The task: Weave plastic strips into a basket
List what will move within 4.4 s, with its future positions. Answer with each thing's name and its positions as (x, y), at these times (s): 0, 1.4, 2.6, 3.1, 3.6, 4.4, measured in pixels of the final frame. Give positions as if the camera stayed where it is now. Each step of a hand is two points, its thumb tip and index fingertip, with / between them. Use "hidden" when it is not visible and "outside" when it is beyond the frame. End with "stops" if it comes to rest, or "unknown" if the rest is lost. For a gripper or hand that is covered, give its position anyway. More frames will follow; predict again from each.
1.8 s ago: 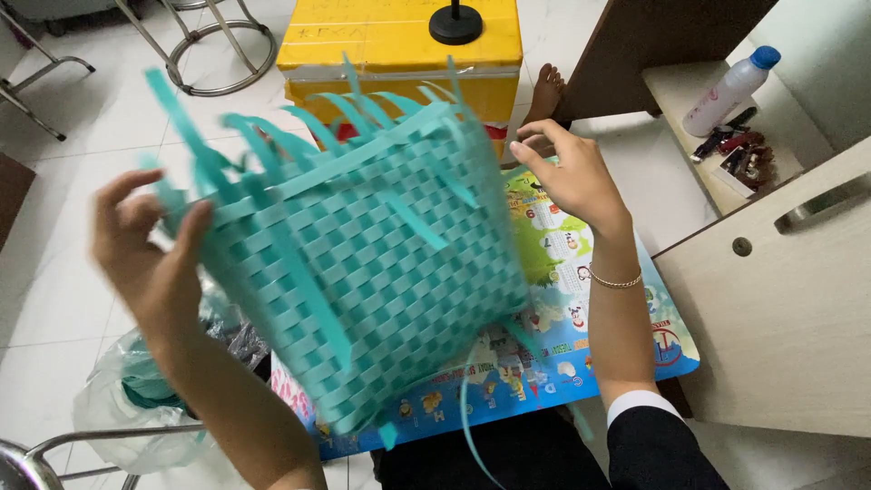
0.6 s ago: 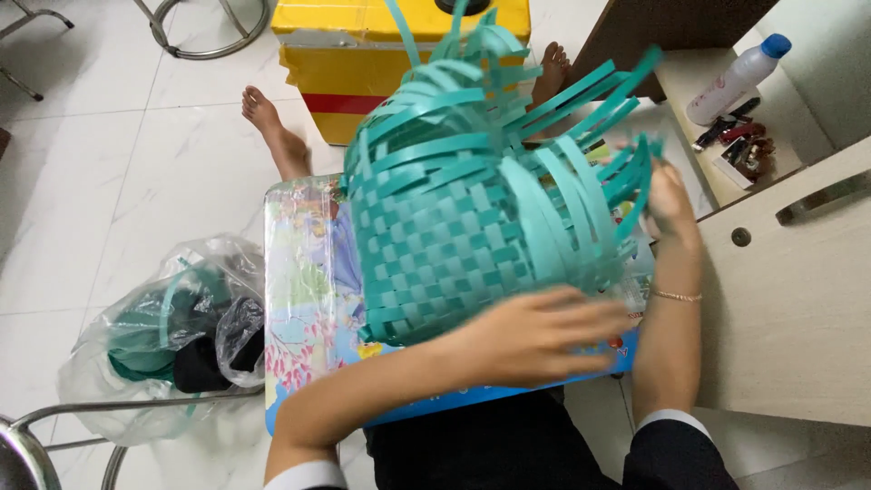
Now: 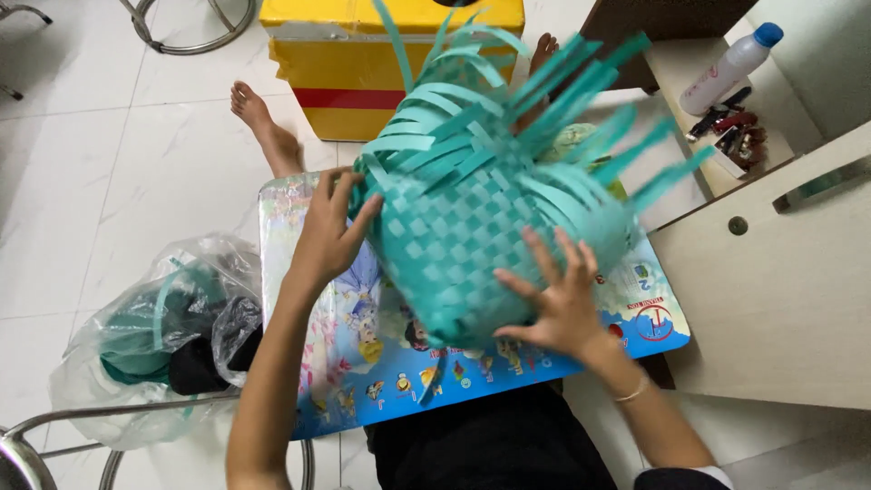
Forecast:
teal woven plastic basket: (470, 225) (502, 161) (512, 171) (515, 165) stops
left hand: (383, 202)/(367, 181) (367, 243)/(367, 222) (453, 242)/(452, 238) (451, 244)/(449, 242) (453, 243)/(450, 244) (446, 238)/(451, 232)
right hand: (490, 330)/(490, 271) (503, 241)/(496, 209) (515, 355)/(523, 360) (466, 280)/(469, 257) (483, 311)/(469, 295) (526, 371)/(502, 356)

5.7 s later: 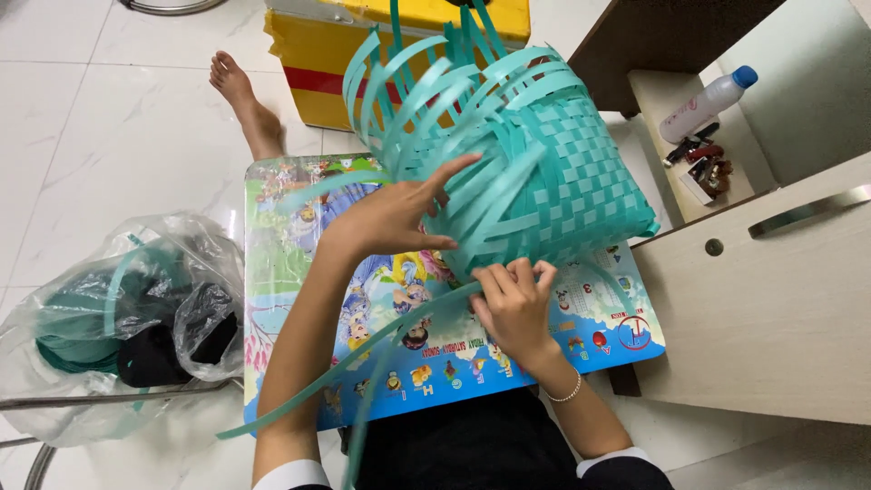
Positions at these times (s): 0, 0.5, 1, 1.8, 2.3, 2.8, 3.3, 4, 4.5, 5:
left hand: (453, 256)/(472, 158) (445, 237)/(471, 195) (441, 224)/(447, 200) (421, 215)/(451, 194) (436, 223)/(456, 203) (440, 229)/(452, 201) (445, 230)/(459, 207) (442, 229)/(453, 207) (443, 227)/(455, 207) (439, 220)/(455, 199)
right hand: (477, 288)/(478, 276) (491, 301)/(486, 293) (484, 345)/(489, 361) (513, 320)/(473, 313) (473, 388)/(457, 404) (472, 302)/(465, 286) (484, 312)/(473, 309) (487, 324)/(477, 299) (489, 344)/(481, 300) (484, 384)/(472, 395)

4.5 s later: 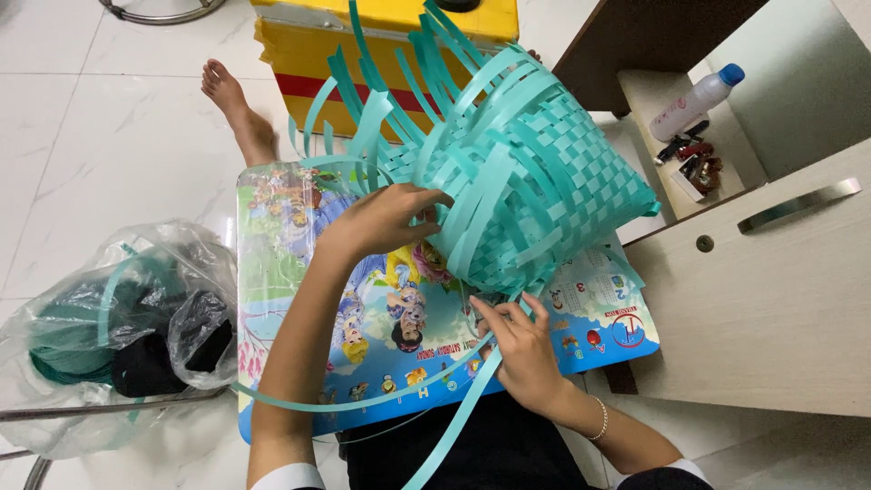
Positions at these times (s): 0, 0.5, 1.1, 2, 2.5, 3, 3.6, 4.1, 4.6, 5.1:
teal woven plastic basket: (528, 174) (531, 175) (532, 151) (525, 134) (532, 184) (508, 203) (507, 184) (521, 185) (514, 182) (539, 170)
left hand: (436, 228)/(448, 208) (432, 222)/(447, 201) (381, 169)/(403, 139) (465, 196)/(453, 167) (478, 211)/(466, 172) (474, 228)/(469, 164) (469, 250)/(484, 183) (470, 256)/(485, 197) (365, 148)/(358, 151) (413, 171)/(399, 94)
right hand: (484, 343)/(475, 300) (480, 383)/(468, 394) (452, 237)/(431, 231) outside/(591, 57) outside/(824, 60) (612, 124)/(701, 44) (557, 265)/(587, 210) (553, 275)/(578, 238) (576, 250)/(603, 209) (637, 154)/(652, 128)

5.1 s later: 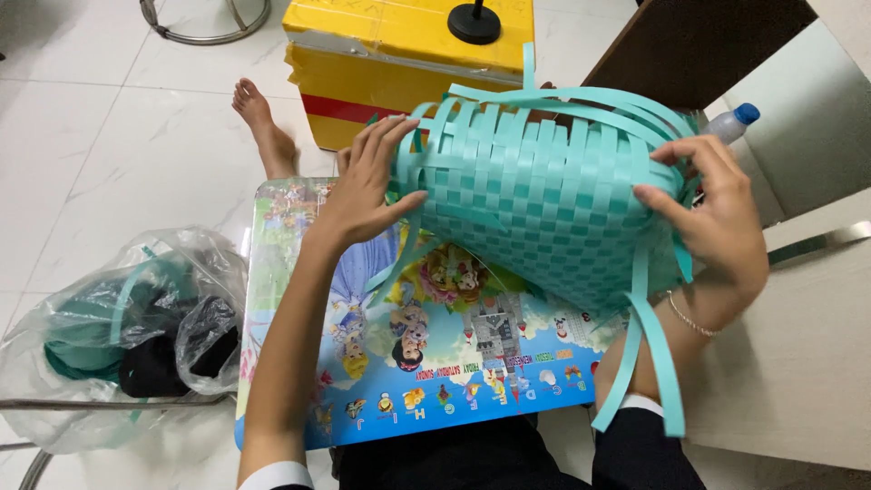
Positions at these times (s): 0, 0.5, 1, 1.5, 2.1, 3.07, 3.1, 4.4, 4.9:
teal woven plastic basket: (544, 197) (540, 196) (550, 191) (558, 189) (562, 190) (561, 192) (562, 192) (604, 187) (606, 189)
left hand: (426, 193)/(416, 123) (443, 185)/(419, 105) (415, 147)/(410, 101) (460, 194)/(442, 114) (469, 205)/(448, 127) (471, 204)/(462, 146) (472, 205)/(461, 149) (494, 219)/(469, 197) (481, 215)/(470, 202)
right hand: (639, 186)/(654, 161) (641, 176)/(652, 150) (661, 182)/(677, 155) (659, 188)/(675, 159) (644, 205)/(667, 174) (640, 205)/(663, 172) (639, 207)/(664, 172) (711, 200)/(718, 206) (705, 194)/(724, 204)

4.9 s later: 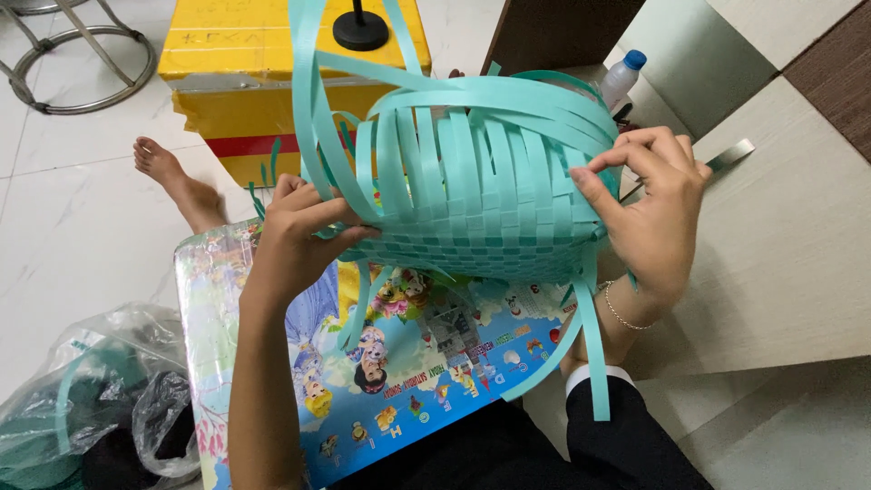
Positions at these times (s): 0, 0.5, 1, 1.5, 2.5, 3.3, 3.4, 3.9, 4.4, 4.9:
teal woven plastic basket: (483, 184) (466, 186) (455, 187) (459, 191) (437, 200) (434, 202) (433, 202) (457, 219) (446, 233) (412, 237)
left hand: (376, 235)/(361, 226) (375, 240)/(359, 237) (377, 236)/(359, 235) (384, 243)/(370, 259) (395, 246)/(376, 210) (334, 238)/(333, 243) (339, 241)/(332, 250) (340, 277)/(324, 264) (327, 280)/(304, 228) (278, 280)/(245, 257)
right hand: (570, 169)/(589, 175) (524, 218)/(519, 172) (515, 203)/(517, 183) (436, 218)/(407, 202) (410, 214)/(402, 200) (404, 214)/(429, 198) (400, 216)/(414, 201) (565, 124)/(548, 122) (545, 205)/(526, 190) (433, 253)/(434, 239)

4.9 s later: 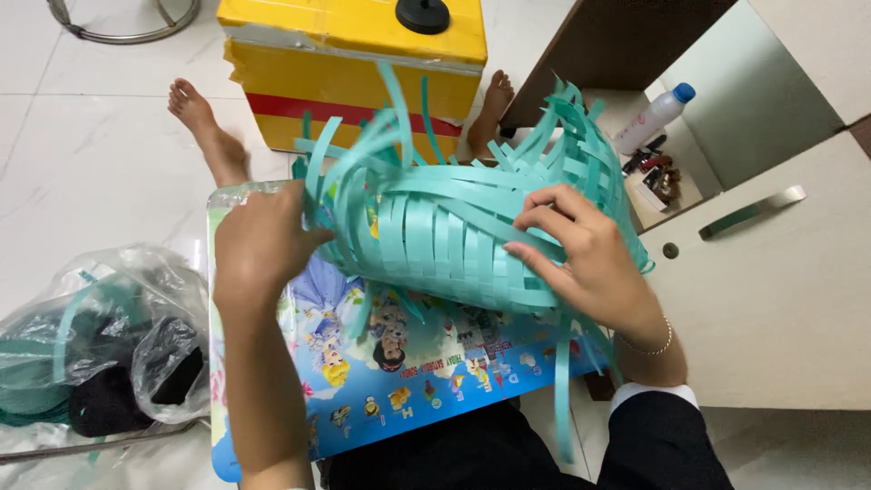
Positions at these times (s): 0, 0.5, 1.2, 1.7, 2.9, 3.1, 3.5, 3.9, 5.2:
teal woven plastic basket: (483, 225) (513, 218) (515, 211) (512, 217) (520, 226) (520, 227) (513, 228) (508, 231) (513, 222)
left hand: (334, 244)/(303, 216) (494, 247)/(508, 234) (504, 241)/(486, 205) (503, 244)/(487, 206) (525, 266)/(516, 243) (519, 267)/(515, 233) (520, 270)/(519, 237) (526, 271)/(525, 238) (523, 252)/(515, 242)
right hand: (511, 243)/(515, 229) (547, 217)/(551, 214) (542, 214)/(529, 214) (550, 200)/(528, 197) (557, 216)/(510, 228) (604, 212)/(559, 204) (550, 235)/(540, 232) (541, 241)/(547, 250) (536, 225)/(544, 244)

